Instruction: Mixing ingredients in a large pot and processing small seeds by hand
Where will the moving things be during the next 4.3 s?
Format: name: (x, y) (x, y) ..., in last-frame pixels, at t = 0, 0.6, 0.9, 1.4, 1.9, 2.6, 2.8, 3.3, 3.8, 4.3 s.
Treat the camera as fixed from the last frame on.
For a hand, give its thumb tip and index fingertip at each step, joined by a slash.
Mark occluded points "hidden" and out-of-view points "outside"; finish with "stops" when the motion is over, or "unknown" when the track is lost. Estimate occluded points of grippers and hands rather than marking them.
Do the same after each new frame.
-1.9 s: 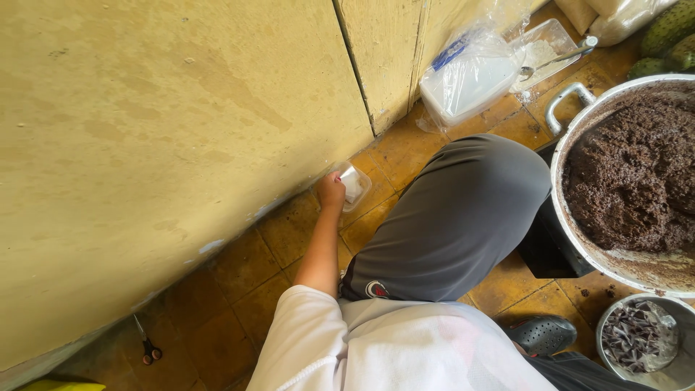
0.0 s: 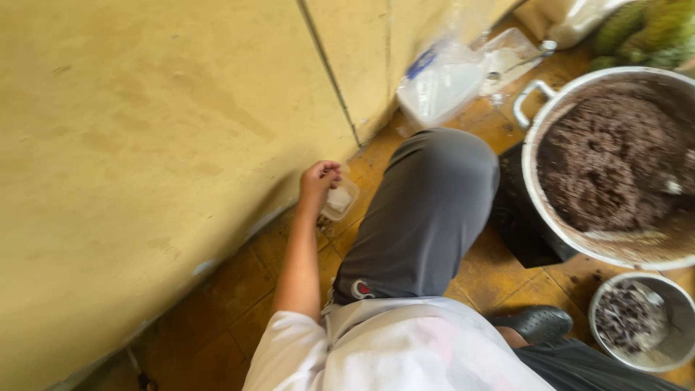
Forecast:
metal spoon: hidden (615, 220) (600, 211) (587, 210) (579, 218) (584, 229) (570, 224) (585, 236) (655, 234) (593, 227)
small clear plastic wrapper: (338, 174) (625, 141) (609, 170) (580, 171) (577, 175) (557, 184) (560, 183) (555, 183) (552, 190) (561, 196)
left hand: (334, 174)/(339, 165) (578, 164)/(606, 138) (584, 190)/(603, 168) (570, 187)/(585, 164) (564, 183)/(582, 168) (546, 193)/(561, 183) (547, 193)/(561, 183) (543, 192)/(558, 182) (546, 207)/(557, 190) (550, 214)/(551, 183)
right hand: (686, 206)/(682, 194) (621, 243)/(620, 228) (600, 236)/(599, 222) (588, 232)/(587, 224) (588, 237)/(584, 231) (598, 246)/(595, 237) (572, 244)/(569, 235) (609, 246)/(594, 240) (688, 272)/(690, 255) (601, 279)/(609, 265)

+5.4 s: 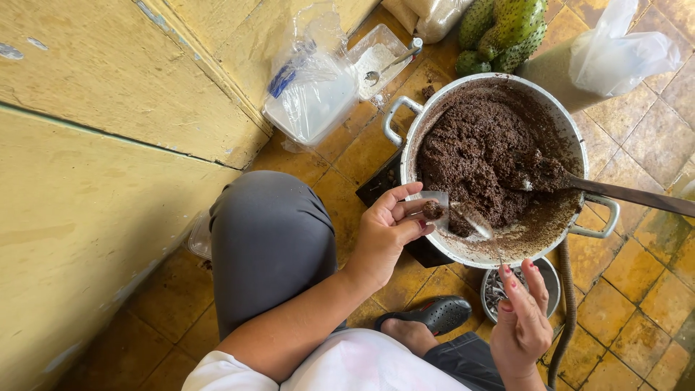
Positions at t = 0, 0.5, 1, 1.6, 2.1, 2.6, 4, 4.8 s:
metal spoon: (494, 243) (476, 253) (462, 261) (477, 262) stops
small clear plastic wrapper: (431, 209) (431, 205) (449, 229) (455, 243) (455, 242) (521, 265) (624, 190) (646, 224)
left hand: (422, 226)/(423, 187) (418, 222)/(410, 174) (431, 233)/(435, 199) (443, 227)/(442, 226) (443, 227)/(446, 224) (483, 261)/(505, 233) (637, 194)/(637, 177) (620, 216)/(620, 200)
right hand: (500, 295)/(501, 284) (497, 261)/(495, 250) (463, 269)/(466, 247) (463, 258)/(468, 243) (482, 266)/(470, 241) (546, 288)/(533, 252) (648, 229)/(659, 211) (665, 247)/(678, 247)

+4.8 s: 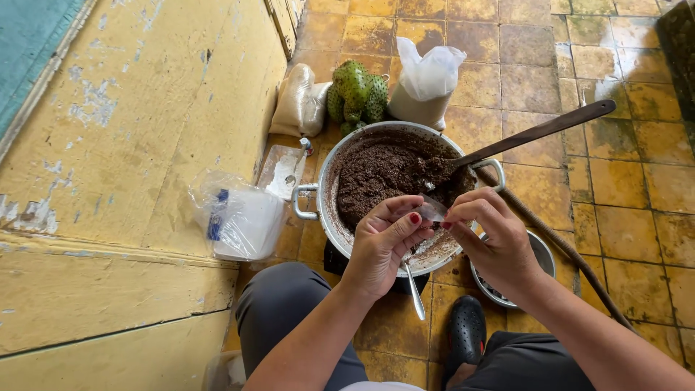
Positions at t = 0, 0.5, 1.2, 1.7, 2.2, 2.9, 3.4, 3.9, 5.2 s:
small clear plastic wrapper: (430, 211) (435, 214) (442, 234) (437, 222) (432, 217) (431, 214) (428, 206) stops
left hand: (414, 216)/(417, 201) (418, 222)/(421, 203) (433, 239)/(438, 220) (433, 232)/(433, 210) (416, 215)/(426, 200) (416, 211)/(420, 208) (414, 207)/(416, 203) (420, 212)/(420, 201) (421, 213)/(419, 202)
right hand: (447, 219)/(447, 216) (457, 215)/(461, 194) (454, 225)/(418, 197) (445, 219)/(449, 197) (441, 218)/(440, 215) (443, 211)/(441, 189) (436, 215)/(433, 200) (439, 210)/(437, 199) (439, 204)/(437, 200)

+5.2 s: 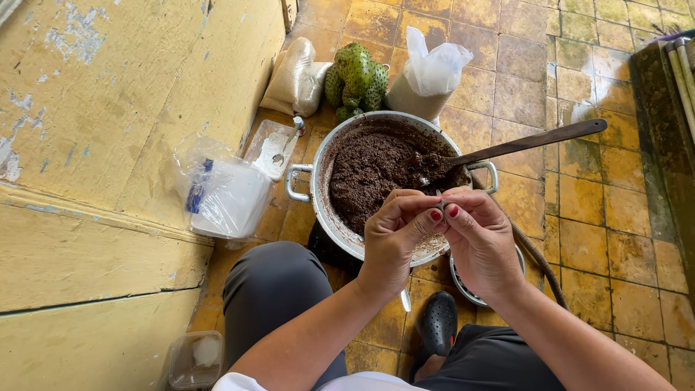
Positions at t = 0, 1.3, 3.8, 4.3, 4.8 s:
small clear plastic wrapper: (442, 206) (457, 199) hidden hidden hidden
small clear plastic wrapper: hidden hidden hidden (214, 351) (174, 344)
left hand: (436, 212)/(435, 200) (417, 200)/(421, 188) (216, 352)/(198, 349) (200, 353)/(202, 348) (168, 339)/(169, 333)
right hand: (453, 205)/(451, 201) (476, 194)/(465, 181) unknown

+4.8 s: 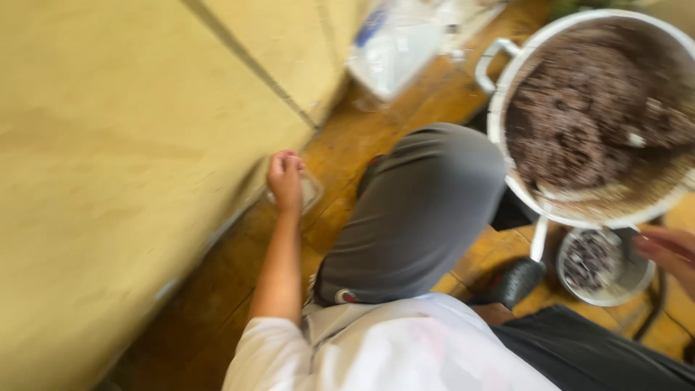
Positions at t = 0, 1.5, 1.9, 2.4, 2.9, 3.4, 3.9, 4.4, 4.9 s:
metal spoon: (542, 226) hidden (586, 198) (596, 201) (584, 201) outside outside outside outside
small clear plastic wrapper: (295, 165) outside outside outside outside outside outside outside outside
left hand: (293, 157)/(295, 153) outside outside outside (682, 100)/outside (662, 104)/outside (690, 128)/outside (681, 132)/(691, 89) (681, 117)/(688, 79)
right hand: (642, 255)/(632, 231) (573, 220)/(572, 202) (578, 221)/(578, 206) (593, 218)/(589, 207) (578, 224)/(577, 211) outside outside outside (688, 228)/outside

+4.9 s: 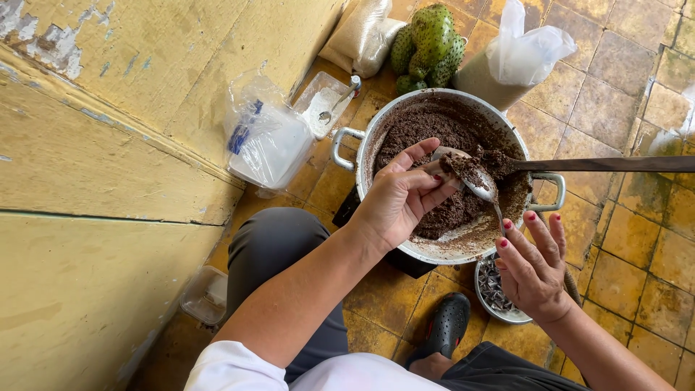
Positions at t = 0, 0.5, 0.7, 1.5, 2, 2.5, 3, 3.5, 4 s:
metal spoon: (498, 213) (518, 200) (513, 202) (516, 198) (438, 235) (436, 262) stops
small clear plastic wrapper: (447, 165) (449, 164) (447, 168) (445, 163) (450, 171) (476, 196) (468, 219) (471, 221) (484, 223)
left hand: (432, 178)/(433, 144) (432, 179)/(432, 137) (435, 181)/(436, 140) (428, 178)/(425, 135) (427, 172)/(431, 143) (454, 198)/(461, 177) (456, 205)/(461, 199) (458, 210)/(462, 209) (469, 232)/(476, 208)
right hand: (497, 252)/(495, 239) (526, 249)/(521, 234) (528, 251)/(520, 235) (541, 252)/(530, 239) (447, 267)/(433, 249) (490, 223)/(484, 207) (481, 232)/(485, 216) (486, 235)/(477, 214) (502, 234)/(487, 207)

